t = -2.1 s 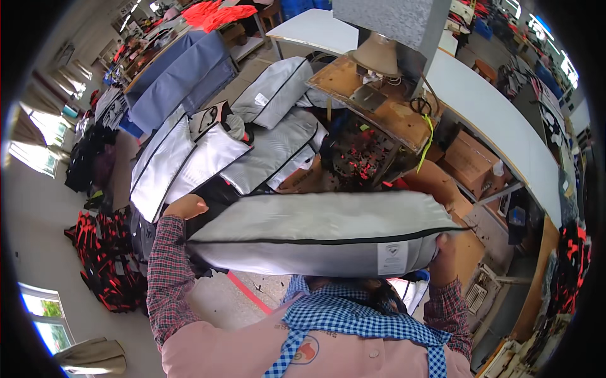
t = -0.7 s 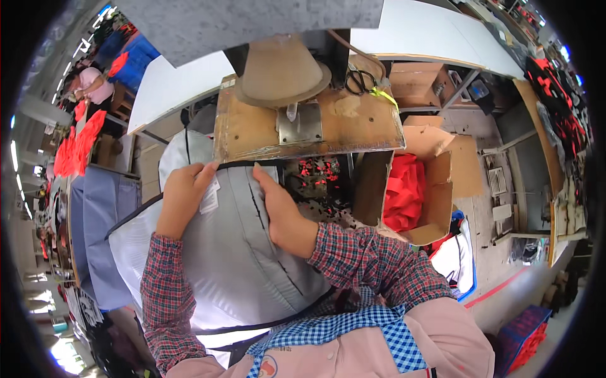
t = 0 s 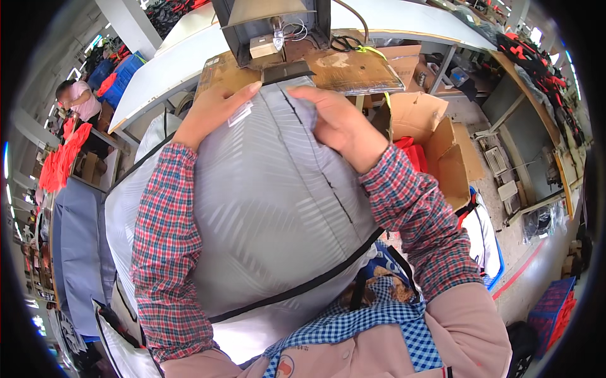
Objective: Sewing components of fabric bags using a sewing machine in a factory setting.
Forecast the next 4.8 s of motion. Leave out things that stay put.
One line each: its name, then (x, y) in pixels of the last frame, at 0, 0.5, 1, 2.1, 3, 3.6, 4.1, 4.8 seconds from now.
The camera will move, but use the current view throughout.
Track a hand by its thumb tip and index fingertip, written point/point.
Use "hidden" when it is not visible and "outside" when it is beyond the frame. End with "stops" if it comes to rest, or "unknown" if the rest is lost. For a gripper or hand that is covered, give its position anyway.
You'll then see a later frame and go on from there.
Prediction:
silver inside-out bag with black trim and red-black interior: (251, 217) (256, 237) (253, 204) (253, 186) (251, 195) (271, 253) (253, 240) (236, 188)
left hand: (254, 86)/(233, 108) (244, 107)/(225, 117) (250, 90)/(231, 106) (244, 76)/(231, 89) (240, 79)/(226, 95) (333, 243)/(318, 206) (254, 163)/(214, 156) (254, 108)/(235, 120)
right hand: (292, 86)/(282, 91) (296, 72)/(294, 81) (291, 67)/(290, 73) (283, 54)/(286, 59) (313, 76)/(311, 73) (349, 189)/(327, 182) (289, 176)/(284, 170) (296, 93)/(291, 95)

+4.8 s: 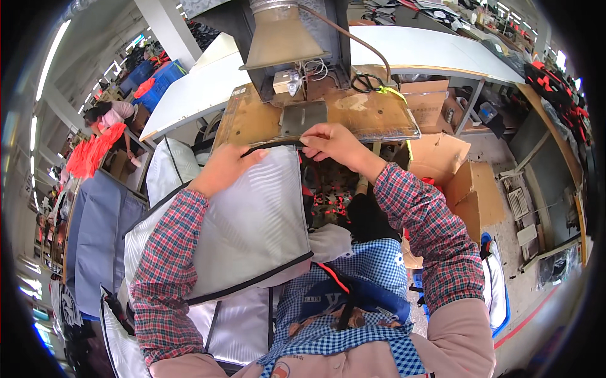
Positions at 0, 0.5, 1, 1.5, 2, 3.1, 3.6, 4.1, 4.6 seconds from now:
silver inside-out bag with black trim and red-black interior: (241, 225) (235, 194) (246, 185) (247, 185) (245, 195) (380, 251) (367, 269) (372, 235) (362, 203)
left hand: (263, 154)/(248, 160) (266, 125)/(252, 135) (268, 113)/(256, 122) (266, 110)/(253, 120) (262, 121)/(249, 130) (373, 292)/(372, 289) (355, 341)/(356, 334) (283, 140)/(296, 142) (284, 107)/(289, 112)
right hand: (304, 141)/(302, 141) (301, 111)/(305, 118) (301, 98)/(300, 103) (301, 94)/(300, 99) (323, 103)/(321, 104) (521, 256)/(517, 236) (351, 189)/(369, 192) (357, 149)/(372, 152) (347, 115)/(366, 122)

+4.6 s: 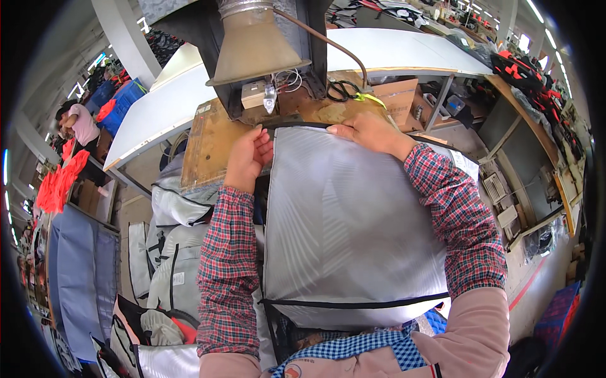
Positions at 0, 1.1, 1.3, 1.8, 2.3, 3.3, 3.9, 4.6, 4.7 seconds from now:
silver inside-out bag with black trim and red-black interior: (355, 222) (371, 218) (377, 244) (387, 295) (464, 311) (372, 227) (368, 208) (374, 206) (380, 208)
left hand: (257, 125)/(263, 131) (242, 152)/(236, 129) (282, 232)/(298, 191) (406, 274)/(432, 254) (465, 291)/(472, 261) (264, 140)/(268, 143) (267, 118)/(270, 121) (236, 119)/(239, 122) (227, 130)/(230, 134)
right hand: (333, 131)/(350, 135) (359, 130)/(369, 139) (365, 155)/(371, 162) (474, 318)/(462, 265) unknown

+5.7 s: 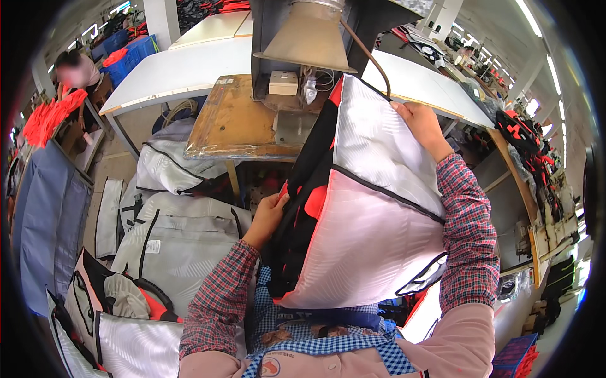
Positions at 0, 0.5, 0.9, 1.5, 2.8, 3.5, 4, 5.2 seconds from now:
silver inside-out bag with black trim and red-black interior: (365, 203) (356, 197) (356, 199) (357, 195) (508, 266) (535, 264) hidden hidden
left hand: (287, 193)/(295, 198) (280, 189)/(288, 195) (280, 191)/(288, 198) (279, 188)/(287, 197) (328, 253)/(333, 242) (292, 240)/(292, 239) (217, 331)/(213, 324) (71, 335)/(64, 340)

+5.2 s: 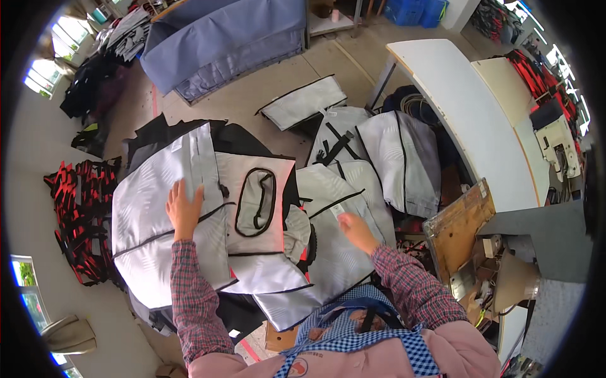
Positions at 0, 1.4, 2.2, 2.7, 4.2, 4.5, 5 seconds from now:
silver inside-out bag with black trim and white label: (303, 102) (303, 102) (303, 108) (304, 106) (339, 221) (348, 247) (348, 259)
wooden stool with holes in the seat: (281, 337) (281, 337) (281, 337) (281, 337) (281, 337) (279, 328) (277, 321)
left hand: (200, 190)/(181, 179) (188, 192)/(172, 183) (186, 198)/(163, 192) (195, 188)/(179, 180) (265, 282)/(267, 281) (298, 331)/(299, 326) (307, 321)/(306, 317)
right hand: (342, 224)/(342, 221) (283, 139)/(280, 135) (294, 133)/(291, 127) (297, 123)/(297, 121) (377, 295)/(380, 284) (398, 295)/(401, 287) (387, 300)/(386, 291)

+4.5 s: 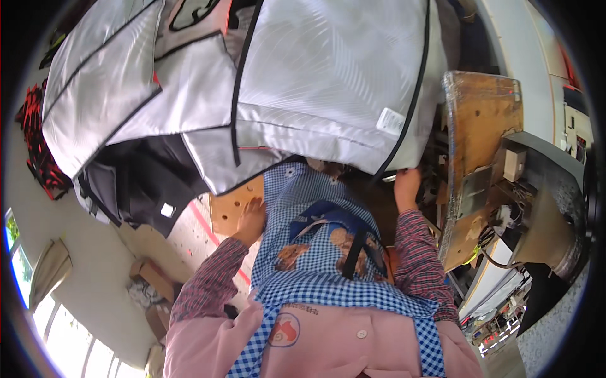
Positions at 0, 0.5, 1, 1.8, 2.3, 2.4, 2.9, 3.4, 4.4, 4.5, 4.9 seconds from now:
silver inside-out bag with black trim and white label: (331, 85) (334, 93) (367, 81) (331, 165) (314, 206) (324, 198) (401, 160) (418, 144) (404, 172) (396, 188) (384, 236)
wooden stool with holes in the seat: (237, 206) (241, 198) (275, 176) hidden hidden hidden hidden hidden hidden hidden hidden
left hand: (263, 210)/(264, 203) (278, 197)/(277, 192) (303, 175)/(302, 170) (248, 192)/(254, 197) (405, 251)/(420, 243) (412, 229)/(422, 211) (481, 193)/(481, 156) (502, 175)/(494, 141) (490, 196)/(483, 161) (476, 212)/(472, 181) (329, 277)/(376, 245)
right hand: (400, 166)/(404, 155) (387, 168)/(385, 156) (381, 164)/(370, 158) (429, 175)/(430, 167) (409, 241)/(409, 234) (418, 241)/(418, 232) (479, 208)/(476, 200) (499, 189)/(493, 190) (441, 221)/(470, 229) (420, 228)/(436, 227) (399, 210)/(408, 206)

